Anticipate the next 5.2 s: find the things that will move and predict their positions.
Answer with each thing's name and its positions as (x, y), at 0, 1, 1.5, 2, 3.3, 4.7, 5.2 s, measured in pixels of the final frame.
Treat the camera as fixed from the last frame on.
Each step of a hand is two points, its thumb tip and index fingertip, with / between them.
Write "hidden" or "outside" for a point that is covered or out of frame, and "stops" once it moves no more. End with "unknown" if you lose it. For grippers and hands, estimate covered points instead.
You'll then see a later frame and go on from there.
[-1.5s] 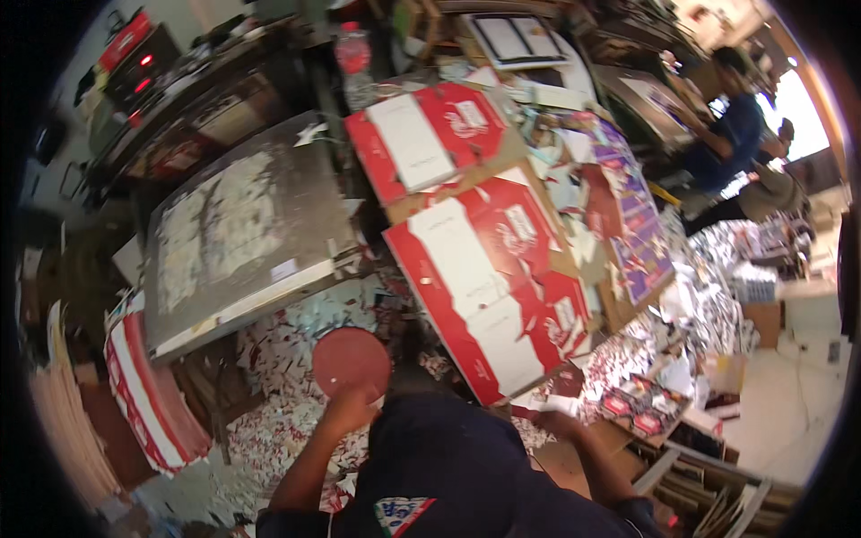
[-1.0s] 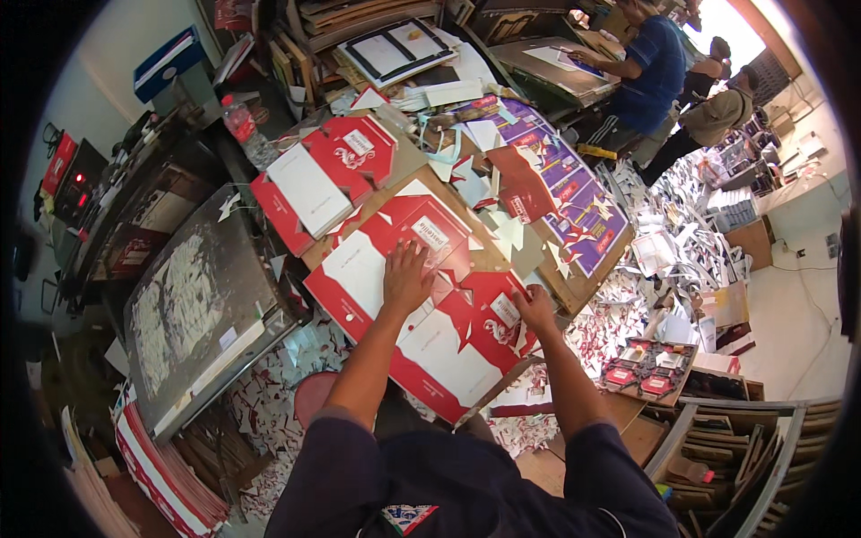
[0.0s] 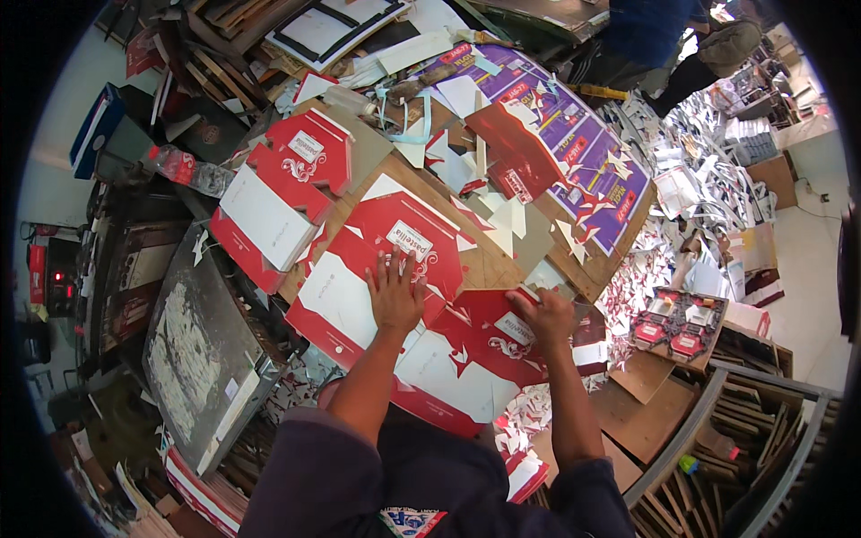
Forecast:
stack of red and white die-cut carton sheets: (417, 323) (422, 315) (410, 332) (357, 334) (434, 353) (450, 394) (428, 401)
left hand: (424, 278)/(413, 251) (427, 290)/(416, 248) (352, 271)/(328, 234) (284, 306)/(275, 276) (339, 277)/(322, 258) (405, 361)/(364, 349) (391, 334)/(372, 323)
right hand: (508, 302)/(539, 313) (526, 314)/(552, 296) (523, 384)/(545, 376) (567, 445)/(595, 457) (576, 373)/(590, 355) (416, 254)/(440, 273) (387, 265)/(422, 279)

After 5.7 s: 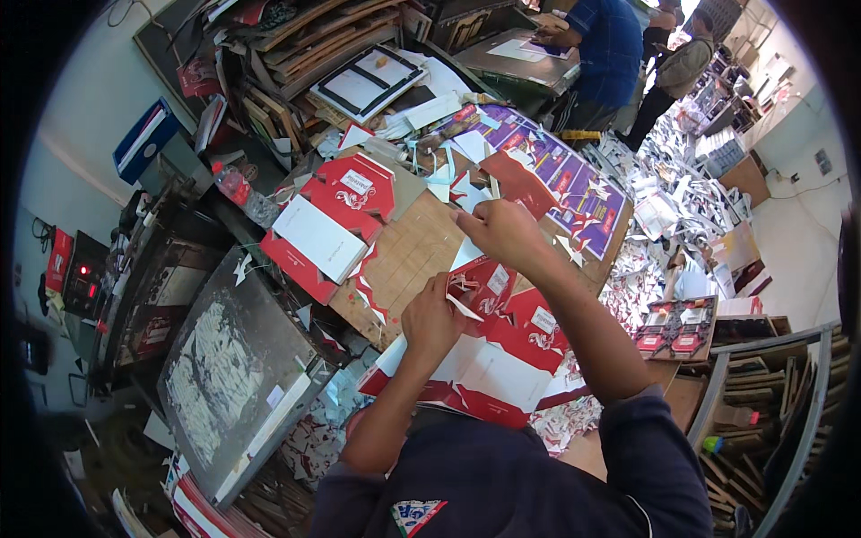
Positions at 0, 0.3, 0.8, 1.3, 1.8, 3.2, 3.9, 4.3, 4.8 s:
left hand: (473, 294)/(447, 279) (476, 275)/(455, 278) (443, 256)/(441, 262) (445, 266)/(439, 268) (408, 247)/(414, 261) (521, 333)/(498, 307) (474, 280)/(458, 275) (436, 253)/(429, 258) (352, 266)/(359, 267)
right hand: (459, 218)/(478, 233) (456, 217)/(479, 233) (496, 206)/(468, 236) (478, 240)/(477, 261) (490, 247)/(493, 270) (487, 256)/(495, 262) (474, 270)/(481, 258) (470, 271)/(474, 259) (465, 265)/(476, 257)

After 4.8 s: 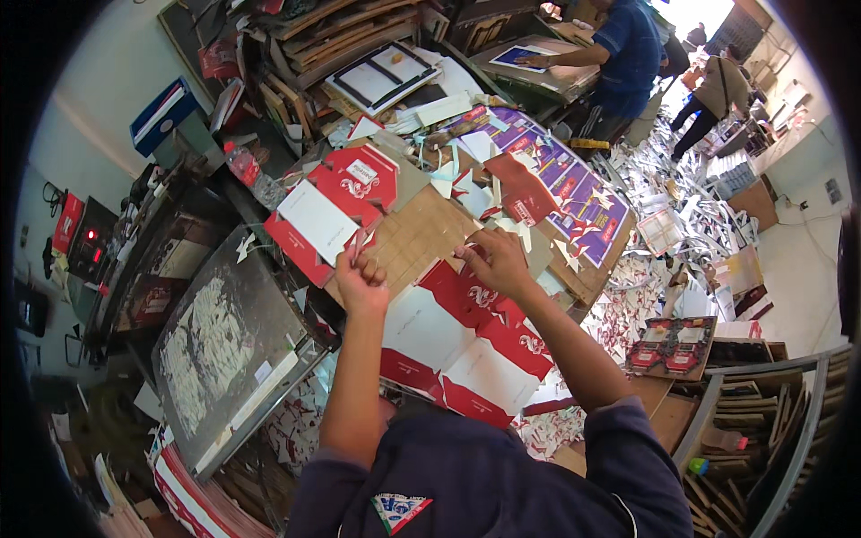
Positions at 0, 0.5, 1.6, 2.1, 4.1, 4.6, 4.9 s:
stack of red and white die-cut carton sheets: (455, 343) (482, 333) (466, 327) (489, 317) (461, 329) (443, 323) (450, 326)
left hand: (350, 246)/(356, 247) (523, 397)/(520, 352) (413, 274)/(398, 259) (402, 303)/(386, 279) (487, 286)/(490, 265) (469, 270)/(464, 246) (469, 277)/(463, 252)
right hand: (458, 253)/(471, 248) (458, 252)/(469, 248) (530, 367)/(529, 370) (565, 376)/(577, 368) (528, 376)/(543, 378) (512, 300)/(530, 288) (516, 294)/(535, 290)

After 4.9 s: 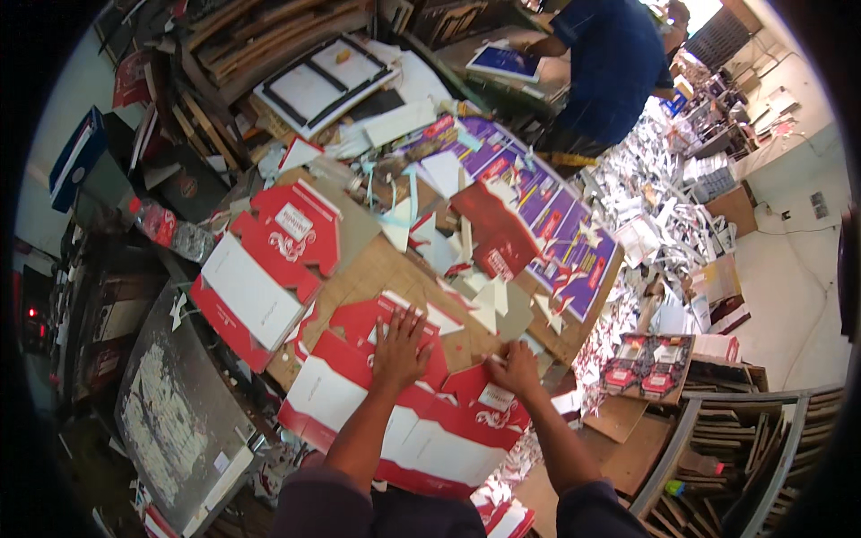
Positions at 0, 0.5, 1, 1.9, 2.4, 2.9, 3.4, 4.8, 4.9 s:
left hand: (429, 346)/(421, 315) (426, 344)/(418, 312) (429, 339)/(419, 309) (395, 357)/(375, 327) (363, 332)/(340, 302) (317, 387)/(319, 358) (287, 389)/(275, 370) (275, 403)/(258, 370) (269, 407)/(234, 361)
right hand: (486, 359)/(507, 352) (471, 380)/(491, 363) (474, 439)/(510, 429) (443, 398)/(451, 388) (465, 414)/(465, 402) (449, 465)/(452, 449) (456, 439)/(460, 426) (448, 420)/(474, 386) (443, 420)/(451, 391)

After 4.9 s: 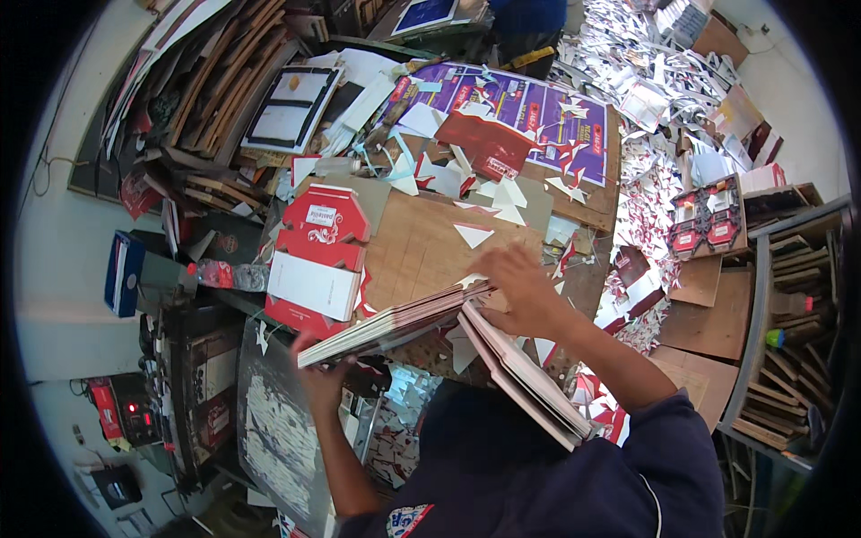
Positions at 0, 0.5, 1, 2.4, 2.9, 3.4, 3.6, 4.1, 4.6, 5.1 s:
stack of red and white die-cut carton sheets: (455, 316) (456, 329) (447, 322) (466, 330) (474, 317) (477, 314) (488, 310) (482, 313) (484, 304) (463, 327)
left hand: (350, 360)/(311, 335) (428, 330)/(414, 310) (423, 349)/(410, 337) (349, 359)/(329, 349) (372, 351)/(352, 340) (373, 301)/(362, 285) (411, 288)/(396, 279) (410, 290)/(401, 288) (409, 293)/(397, 288) (399, 300)/(384, 289)
right hand: (484, 302)/(476, 271) (472, 292)/(476, 292) (444, 252)/(450, 271) (615, 412)/(603, 381) (580, 366)/(597, 342) (595, 313)/(595, 303) (577, 308)/(579, 301) (500, 293)/(483, 267) (313, 519)/(288, 507) (457, 266)/(453, 291)

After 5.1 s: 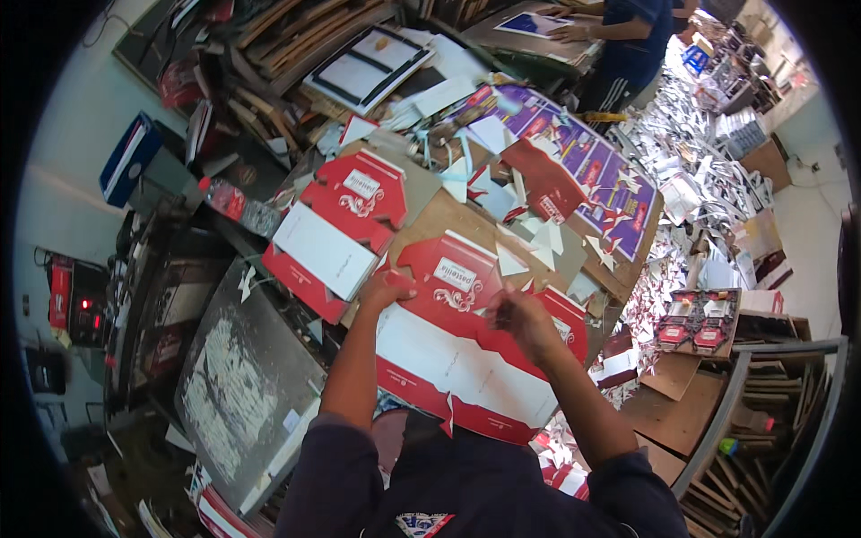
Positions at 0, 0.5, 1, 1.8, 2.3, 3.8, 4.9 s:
stack of red and white die-cut carton sheets: (464, 343) (479, 338) (474, 335) (467, 329) (459, 325) (487, 324) (458, 325)
left hand: (414, 294)/(400, 278) (426, 298)/(408, 277) (424, 297)/(418, 266) (428, 290)/(418, 287) (417, 280)/(418, 280) (404, 297)/(410, 302) (365, 273)/(369, 298)
right hand: (507, 285)/(492, 307) (462, 236)/(477, 229) (471, 229)/(489, 238) (487, 218)/(491, 222) (423, 259)/(427, 259) (428, 268)/(427, 262) (427, 250)/(438, 259)

